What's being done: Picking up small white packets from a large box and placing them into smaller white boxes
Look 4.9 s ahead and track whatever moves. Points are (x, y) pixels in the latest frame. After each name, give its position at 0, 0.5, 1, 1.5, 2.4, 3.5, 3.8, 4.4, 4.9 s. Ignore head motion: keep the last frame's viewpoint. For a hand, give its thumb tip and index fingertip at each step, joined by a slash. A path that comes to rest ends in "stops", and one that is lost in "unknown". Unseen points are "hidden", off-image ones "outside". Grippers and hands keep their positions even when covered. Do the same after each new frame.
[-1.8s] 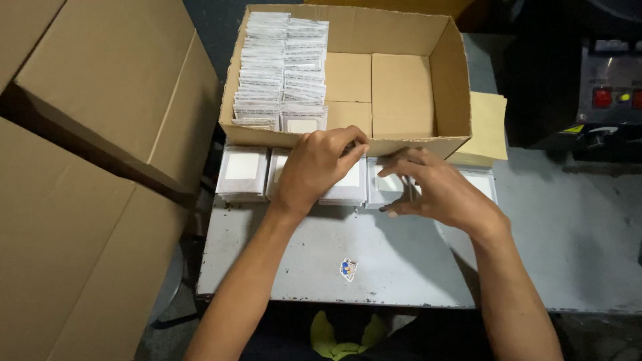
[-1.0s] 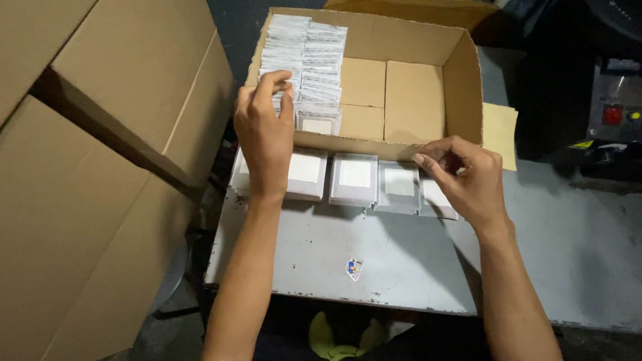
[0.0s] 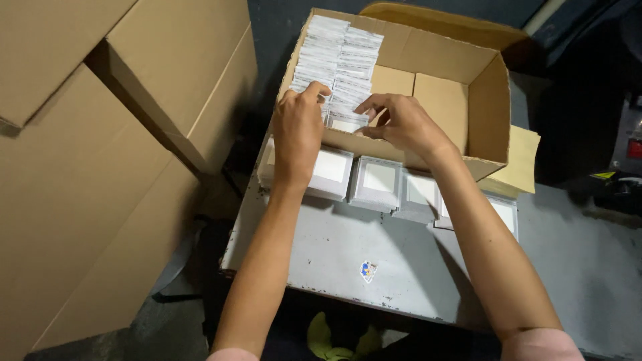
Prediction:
small white packet: (346, 123) (348, 128) (363, 110) (384, 94) (386, 105) (390, 97) (401, 90) (385, 130) (380, 135)
left hand: (314, 107)/(327, 98) (325, 114)/(333, 104) (356, 113)/(350, 82) (373, 113)/(363, 93) (376, 108)/(370, 93) (388, 113)/(368, 78) (377, 96)/(367, 82) (389, 105)/(378, 87) (380, 103)/(373, 117)
right hand: (366, 133)/(359, 113) (366, 122)/(361, 121) (382, 97)/(382, 101) (383, 109)/(385, 98) (383, 105)/(386, 96) (383, 106)/(390, 82) (391, 102)/(403, 85) (387, 108)/(398, 76) (386, 108)/(394, 81)

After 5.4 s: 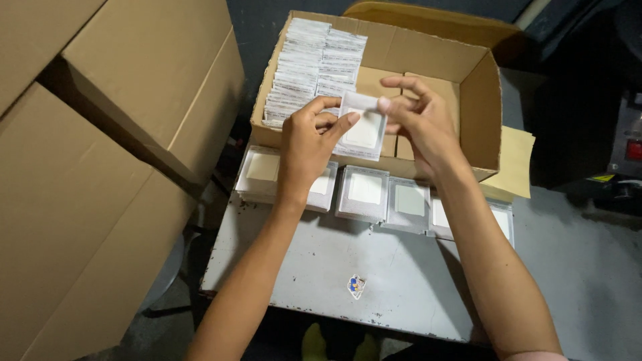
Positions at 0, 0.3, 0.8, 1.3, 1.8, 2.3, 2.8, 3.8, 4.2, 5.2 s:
small white packet: (361, 126) (373, 116) (385, 114) (372, 115) (369, 109) (368, 100) (369, 102) (420, 59) (436, 160) (409, 208)
left hand: (357, 116)/(347, 108) (350, 103)/(338, 95) (354, 105)/(336, 88) (358, 123)/(341, 88) (358, 114)/(342, 94) (361, 123)/(345, 95) (359, 124)/(345, 97) (356, 130)/(355, 109) (362, 129)/(360, 114) (381, 181)/(387, 176)
right hand: (378, 104)/(385, 83) (369, 123)/(378, 86) (379, 118)/(378, 101) (366, 115)/(371, 100) (364, 116)/(369, 102) (381, 100)/(381, 95) (374, 103)/(381, 92) (424, 76)/(438, 60) (453, 169)/(479, 142) (429, 202)/(443, 192)

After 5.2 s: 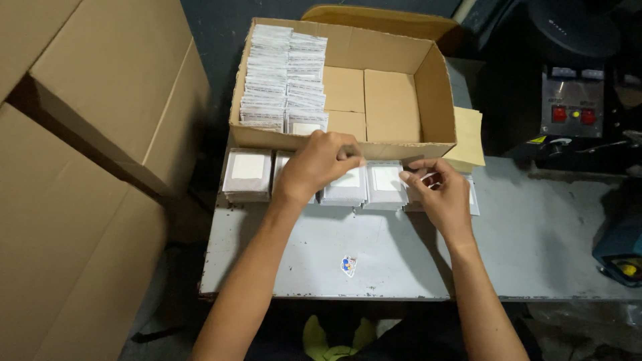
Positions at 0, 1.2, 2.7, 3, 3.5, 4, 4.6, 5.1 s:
small white packet: (306, 126) (306, 126) (311, 127) (312, 105) (366, 112) (378, 148) (382, 134) (382, 108)
left hand: (358, 163)/(362, 157) (285, 105)/(294, 98) (285, 109)/(294, 99) (289, 97)/(289, 84) (364, 125)/(350, 109) (372, 125)/(367, 135) (376, 136)/(367, 118) (375, 135)/(359, 103)
right hand: (402, 177)/(412, 166) (346, 191)/(345, 178) (322, 127)/(321, 117) (324, 111)/(327, 92) (358, 112)/(368, 107) (376, 130)/(378, 133) (395, 118)/(397, 119) (379, 133)/(401, 97)

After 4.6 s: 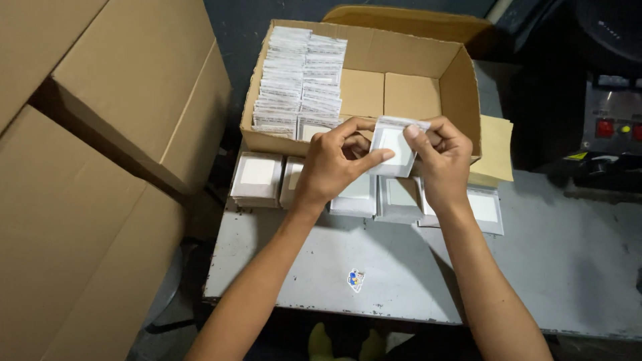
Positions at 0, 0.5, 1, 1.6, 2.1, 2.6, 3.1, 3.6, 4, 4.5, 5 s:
small white packet: (395, 147) (396, 120) (392, 125) (386, 150) (386, 161) (382, 163) (390, 159) (386, 145) (397, 137) (404, 143) (393, 144)
left hand: (388, 149)/(380, 130) (387, 149)/(373, 112) (373, 130)/(372, 134) (383, 140)/(376, 108) (381, 137)/(375, 146) (379, 134)/(375, 144) (387, 140)/(377, 147) (379, 140)/(364, 115) (366, 122)/(359, 111) (390, 149)/(380, 113) (380, 138)/(375, 139)
right hand: (412, 129)/(414, 130) (393, 145)/(419, 108) (401, 140)/(416, 110) (387, 154)/(395, 148) (395, 141)/(411, 112) (403, 136)/(407, 117) (401, 136)/(417, 109) (379, 155)/(403, 110) (386, 152)/(403, 120) (396, 141)/(405, 128) (397, 131)/(399, 133)

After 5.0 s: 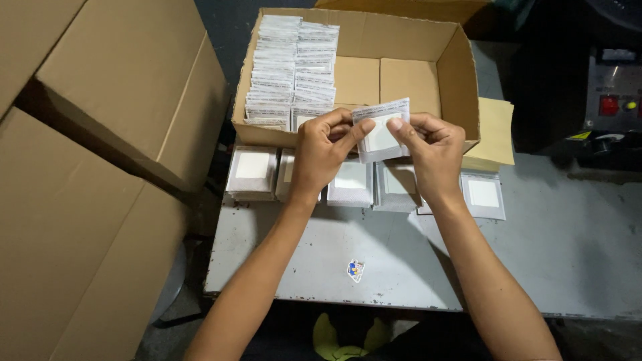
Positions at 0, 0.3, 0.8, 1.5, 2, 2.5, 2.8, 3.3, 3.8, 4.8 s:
small white packet: (383, 130) (381, 142) (372, 114) (374, 115) (384, 111) (407, 119) (409, 169) (398, 179) stops
left hand: (370, 125)/(366, 126) (376, 126)/(371, 129) (374, 130)/(355, 107) (376, 140)/(353, 93) (371, 133)/(354, 95) (368, 132)/(360, 121) (373, 153)/(366, 150) (365, 166)/(361, 162) stops
right hand: (387, 117)/(389, 119) (388, 121)/(389, 119) (377, 129)/(394, 103) (386, 122)/(404, 96) (398, 111)/(413, 98) (416, 126)/(424, 114) (420, 174)/(421, 156) (410, 187)/(407, 172) (413, 189)/(409, 173) (411, 213)/(409, 192)

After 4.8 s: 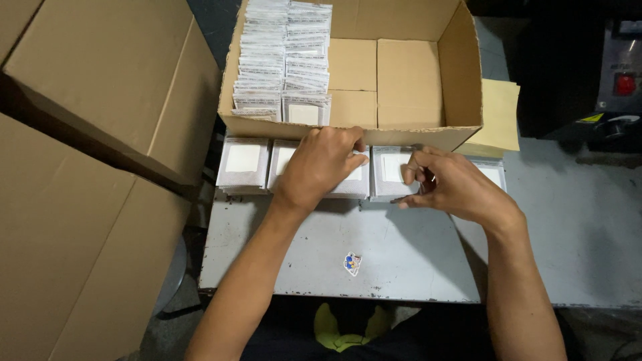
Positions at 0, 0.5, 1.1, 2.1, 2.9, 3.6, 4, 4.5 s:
small white packet: (304, 111) (304, 111) (304, 111) (304, 111) (282, 111) (364, 151) (382, 137) (389, 144)
left hand: (359, 157)/(356, 153) (363, 151)/(358, 150) (275, 98)/(294, 79) (283, 103)/(293, 97) (282, 88)/(282, 60) (363, 118)/(361, 120) (378, 145)/(369, 134) (380, 141)/(372, 140)
right hand: (410, 207)/(409, 185) (403, 211)/(411, 187) (430, 140)/(435, 133) (350, 111)/(343, 102) (319, 87)/(327, 84) (391, 116)/(392, 115) (415, 113)/(411, 112) (419, 108)/(417, 106)

